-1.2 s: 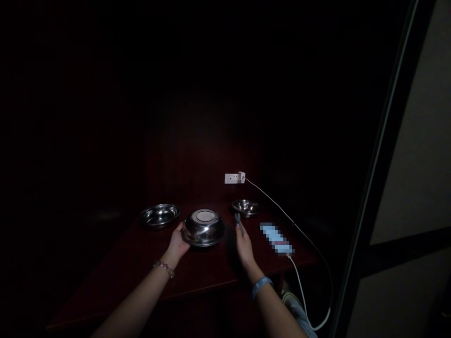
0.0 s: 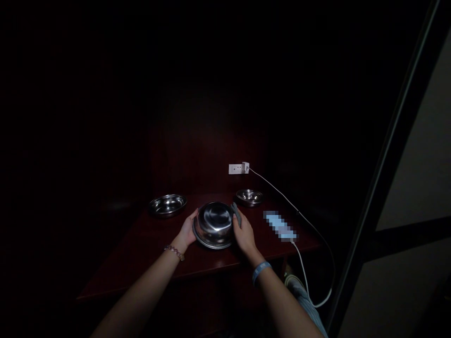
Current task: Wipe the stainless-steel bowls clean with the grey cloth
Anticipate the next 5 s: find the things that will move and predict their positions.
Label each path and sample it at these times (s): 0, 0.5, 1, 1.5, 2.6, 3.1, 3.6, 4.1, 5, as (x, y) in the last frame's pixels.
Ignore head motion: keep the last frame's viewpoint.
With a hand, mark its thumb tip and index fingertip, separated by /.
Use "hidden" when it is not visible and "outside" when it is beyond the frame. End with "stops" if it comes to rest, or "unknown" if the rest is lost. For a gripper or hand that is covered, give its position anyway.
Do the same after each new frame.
stainless-steel bowl: (215, 225) (214, 224) (213, 226) (214, 217) (215, 213) (218, 224) (215, 227) (215, 228) (206, 213)
grey cloth: (237, 213) (214, 215) (224, 212) (235, 206) (203, 214) (239, 208) (236, 212) (227, 210) (219, 208)
left hand: (201, 210)/(204, 210) (201, 210)/(208, 208) (201, 209)/(209, 207) (195, 208)/(201, 203) (195, 212)/(200, 205) (201, 211)/(209, 207) (201, 209)/(209, 207) (204, 209)/(211, 209) (189, 207)/(196, 200)
right hand: (234, 214)/(233, 205) (208, 228)/(207, 211) (217, 219)/(220, 205) (231, 212)/(233, 202) (202, 233)/(198, 214) (240, 211)/(237, 203) (228, 215)/(234, 206) (223, 217)/(225, 202) (215, 221)/(216, 204)

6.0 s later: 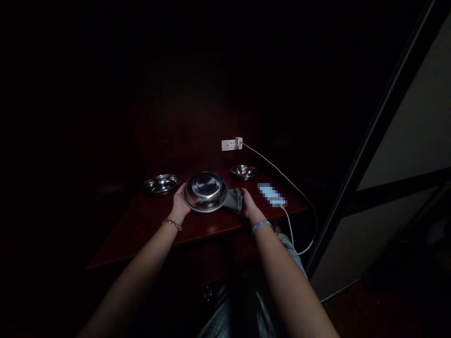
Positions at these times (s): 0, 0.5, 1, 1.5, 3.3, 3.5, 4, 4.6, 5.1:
stainless-steel bowl: (206, 192) (204, 189) (210, 192) (220, 190) (215, 189) (212, 195) stops
grey cloth: (234, 200) (234, 188) (230, 191) (239, 190) (234, 188) (232, 188) (232, 191) stops
left hand: (186, 185)/(191, 178) (186, 184)/(191, 179) (194, 186)/(200, 183) (202, 190)/(209, 188) (198, 187)/(202, 184) (197, 185)/(201, 185) (194, 188)/(194, 188) (195, 186)/(194, 190) (195, 183)/(196, 187)
right hand: (239, 186)/(232, 191) (233, 185)/(226, 185) (232, 185)/(225, 188) (244, 186)/(234, 184) (238, 182)/(227, 183) (235, 182)/(224, 184) (233, 185)/(224, 186) (232, 189)/(222, 190) (232, 190)/(222, 190)

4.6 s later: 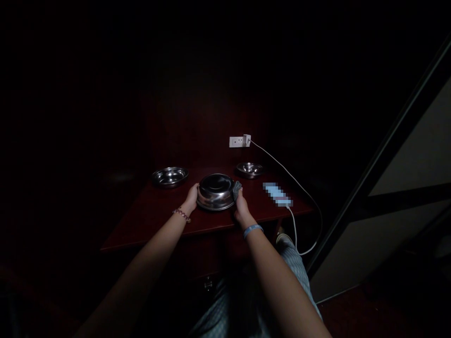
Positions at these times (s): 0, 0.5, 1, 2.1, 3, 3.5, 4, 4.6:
stainless-steel bowl: (216, 192) (216, 192) (216, 193) (224, 188) (216, 191) (217, 191) (217, 188) (216, 193)
right hand: (238, 186)/(228, 187) (238, 187)/(228, 187) (238, 187)/(229, 187) (246, 189)/(238, 185) unknown

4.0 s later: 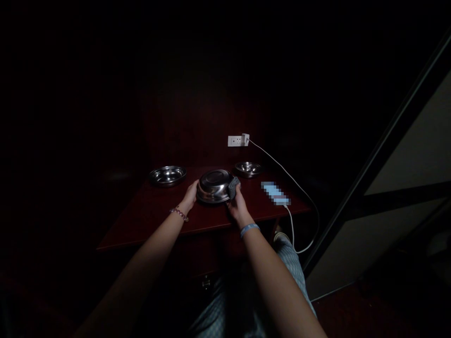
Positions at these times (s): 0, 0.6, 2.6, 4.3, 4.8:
stainless-steel bowl: (216, 187) (214, 192) (214, 192) (213, 194) (214, 196)
right hand: (236, 183)/(227, 180) (235, 180)/(229, 181) (235, 180)/(227, 180) (234, 184)/(227, 186) (241, 186)/(236, 186)

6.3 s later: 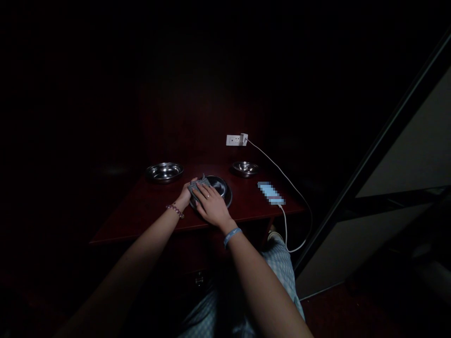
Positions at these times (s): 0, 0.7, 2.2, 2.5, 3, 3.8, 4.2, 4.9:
grey cloth: (199, 188) (225, 182) (213, 183) (221, 182) (220, 182) stops
right hand: (196, 202)/(191, 188) (221, 185)/(226, 176) (206, 191)/(205, 179) (217, 187)/(218, 176) (214, 189)/(215, 177) stops

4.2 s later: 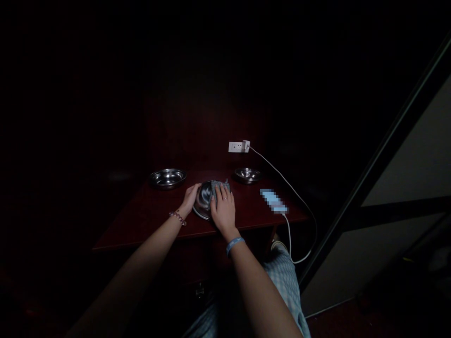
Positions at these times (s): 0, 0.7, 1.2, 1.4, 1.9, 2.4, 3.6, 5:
grey cloth: (220, 189) (220, 189) (219, 190) (219, 189) (218, 190) (218, 191) (215, 191) (210, 193)
right hand: (213, 197)/(214, 185) (213, 197)/(215, 185) (213, 198)/(214, 186) (212, 198)/(213, 186) (212, 198)/(213, 186) (211, 198)/(213, 187) (208, 201)/(209, 188) (205, 200)/(205, 188)

